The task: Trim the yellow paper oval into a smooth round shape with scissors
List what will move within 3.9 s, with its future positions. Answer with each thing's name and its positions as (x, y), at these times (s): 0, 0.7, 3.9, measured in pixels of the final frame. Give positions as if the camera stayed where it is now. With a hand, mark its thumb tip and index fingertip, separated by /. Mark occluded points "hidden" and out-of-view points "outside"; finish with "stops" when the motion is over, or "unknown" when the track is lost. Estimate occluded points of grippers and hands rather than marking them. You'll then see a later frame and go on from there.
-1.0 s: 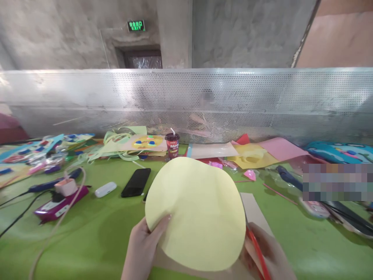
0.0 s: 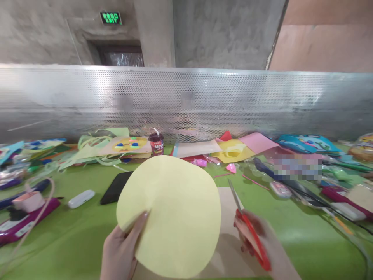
red-handled scissors: (246, 222) (232, 221) (234, 228)
right hand: (231, 215)/(236, 230) (219, 218)/(223, 230) (220, 222)/(223, 232)

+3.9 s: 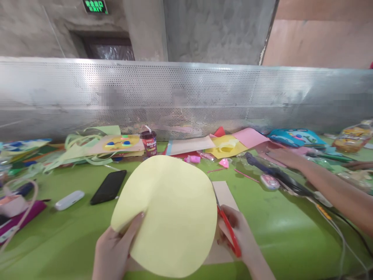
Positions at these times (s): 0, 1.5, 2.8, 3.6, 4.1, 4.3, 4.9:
yellow paper oval: (166, 215) (194, 203) (207, 198) (186, 196) (177, 189) (174, 191) (176, 193)
red-handled scissors: (224, 219) (227, 213) (241, 211) (232, 212) (226, 212) stops
left hand: (142, 214)/(137, 216) (96, 227)/(121, 202) (184, 214)/(199, 223) (190, 216)/(192, 208) (179, 213)/(173, 204) (176, 215)/(173, 207) (178, 220)/(175, 211)
right hand: (211, 215)/(214, 224) (220, 212)/(218, 209) (231, 201)/(227, 211) unknown

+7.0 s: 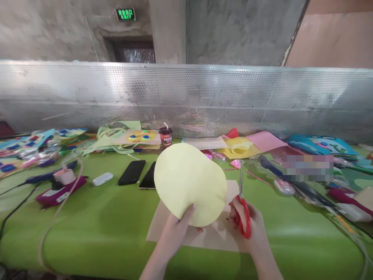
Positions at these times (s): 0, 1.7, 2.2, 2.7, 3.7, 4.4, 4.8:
yellow paper oval: (191, 184) (209, 207) stops
red-handled scissors: (242, 206) (233, 195) (233, 198) stops
right hand: (231, 199)/(232, 211) (241, 205)/(238, 198) (240, 200)/(235, 200) (243, 203)/(237, 205) stops

